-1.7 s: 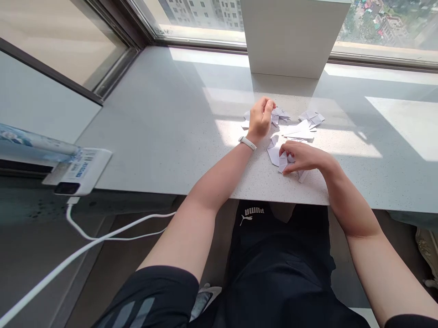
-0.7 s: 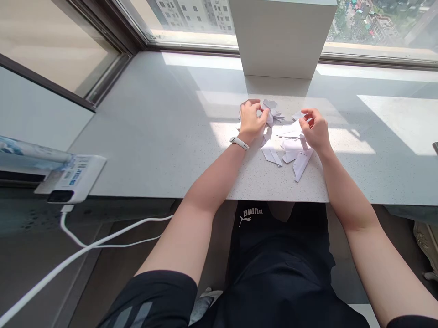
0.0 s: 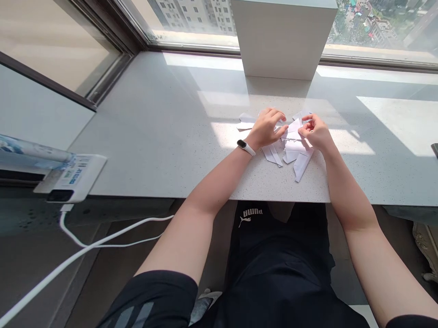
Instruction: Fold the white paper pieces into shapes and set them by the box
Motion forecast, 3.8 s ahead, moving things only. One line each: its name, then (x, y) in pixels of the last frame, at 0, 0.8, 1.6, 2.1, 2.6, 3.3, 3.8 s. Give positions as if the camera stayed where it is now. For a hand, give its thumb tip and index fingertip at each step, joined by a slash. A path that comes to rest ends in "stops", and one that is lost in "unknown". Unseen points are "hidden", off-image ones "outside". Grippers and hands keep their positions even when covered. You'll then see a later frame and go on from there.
folded white paper plane: (293, 130) (288, 110) (237, 85) (236, 90) (249, 117) hidden hidden
folded white paper plane: (294, 149) (294, 149) (294, 149) (294, 149) (292, 134) (259, 99) (248, 119)
left hand: (285, 128)/(284, 125) (283, 113)/(281, 116) (243, 83)/(240, 94) (234, 86)/(230, 99) (239, 106)/(238, 108) (258, 93)/(250, 93) (245, 104)/(241, 98)
right hand: (298, 132)/(300, 122) (304, 121)/(305, 116) (293, 129)/(294, 125) (293, 154)/(297, 146) (291, 136)/(301, 138) (293, 122)/(292, 121) (289, 145)/(292, 138)

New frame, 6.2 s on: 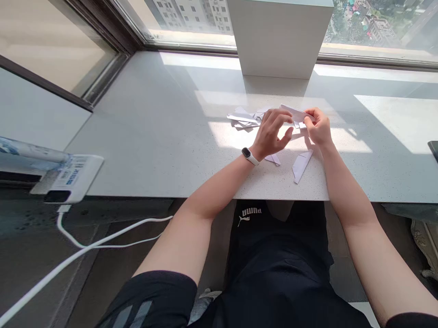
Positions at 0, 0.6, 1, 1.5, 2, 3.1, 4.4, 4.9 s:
folded white paper boat: (294, 115) (289, 138) (312, 121) (312, 113) (312, 111) (292, 130) (273, 110) (280, 112)
folded white paper boat: (301, 166) (301, 166) (301, 166) (295, 168) (287, 161) (278, 123) hidden hidden
folded white paper boat: (273, 159) (273, 159) (273, 159) (273, 159) (273, 159) (273, 159) (263, 154) (282, 123)
left hand: (291, 130)/(291, 125) (290, 123)/(291, 116) (299, 149)/(298, 145) (304, 159)/(302, 155) (296, 155)/(302, 145) (281, 117)/(276, 120) (259, 95)/(253, 104) (264, 103)/(258, 107)
right hand: (300, 118)/(299, 115) (285, 129)/(288, 131) (316, 103)/(309, 107) (314, 103)/(315, 98) (316, 101)/(309, 103) (286, 122)/(293, 122) (275, 155)/(278, 152) (293, 124)/(297, 122)

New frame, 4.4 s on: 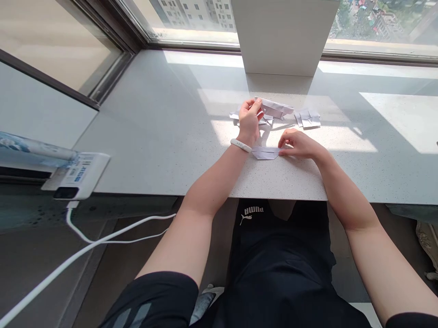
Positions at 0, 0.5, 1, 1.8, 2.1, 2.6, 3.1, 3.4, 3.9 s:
folded white paper boat: (276, 108) (284, 110) (290, 118) (293, 127) stops
folded white paper boat: (266, 153) (286, 121) hidden hidden hidden hidden hidden hidden hidden
left hand: (262, 93)/(256, 103) (268, 101)/(261, 106) (279, 116)/(272, 116) (283, 132)/(282, 126) (281, 133)/(286, 127) (281, 131)/(286, 122) (286, 127)/(281, 128) (288, 124)/(280, 124) (277, 124)/(279, 123)
right hand: (278, 154)/(281, 151) (296, 122)/(301, 121) (302, 119)/(303, 119) (299, 129)/(305, 125) (299, 131)/(306, 126) (301, 130)/(307, 126) (301, 131)/(307, 126) (303, 127)/(309, 125) (301, 125)/(307, 124)

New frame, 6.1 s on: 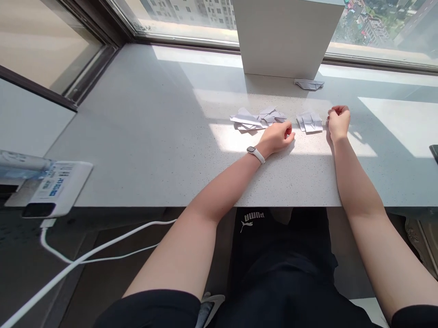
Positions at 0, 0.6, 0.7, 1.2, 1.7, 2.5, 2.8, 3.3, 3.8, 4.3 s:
stack of folded paper squares: (310, 122) (307, 124) (308, 123) (306, 133) (307, 124) (304, 124) (304, 127) stops
left hand: (290, 135)/(287, 136) (288, 134)/(287, 134) (288, 133)/(287, 133) (289, 136)/(292, 134) (292, 126)/(288, 119) (287, 114)/(284, 123) (288, 115)/(281, 126) (291, 118)/(284, 128) (291, 121)/(285, 128) (292, 123)/(284, 130)

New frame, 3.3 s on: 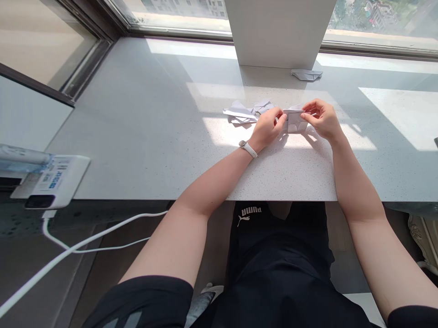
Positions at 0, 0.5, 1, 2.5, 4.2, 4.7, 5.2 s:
stack of folded paper squares: (294, 118) (295, 119) (295, 119) (296, 120) hidden (337, 78) (336, 79)
left hand: (287, 111)/(280, 122) (287, 114)/(281, 122) (288, 116)/(281, 123) (285, 120)/(282, 125) (291, 124)/(287, 129) (296, 127)/(286, 131) (295, 128)/(284, 132)
right hand: (293, 116)/(299, 106) (299, 129)/(308, 122) (295, 125)/(306, 120) (295, 123)/(302, 121) unknown

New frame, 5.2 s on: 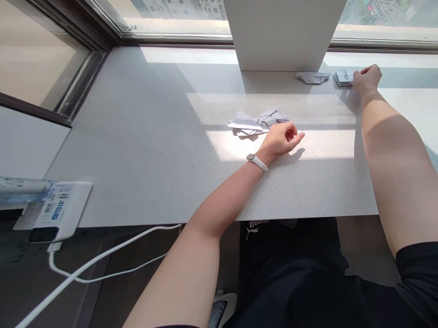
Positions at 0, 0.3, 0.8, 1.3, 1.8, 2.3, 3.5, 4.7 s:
bunch of small folded paper shapes: (273, 118) (273, 118) (284, 119) (283, 121) (289, 123) (288, 121) (275, 106) (276, 104)
left hand: (304, 134)/(293, 139) (301, 134)/(293, 138) (280, 113)/(277, 113) (273, 123)/(274, 116) (282, 126)/(284, 119) (287, 117)/(281, 113) (269, 94)/(268, 113) (274, 99)/(274, 109)
right hand: (356, 76)/(359, 75) (339, 96)/(345, 91) (283, 123)/(286, 119) (280, 125)/(278, 113) (287, 121)/(286, 112) (291, 121)/(289, 115) (283, 128)/(282, 125) (290, 126)/(296, 126)

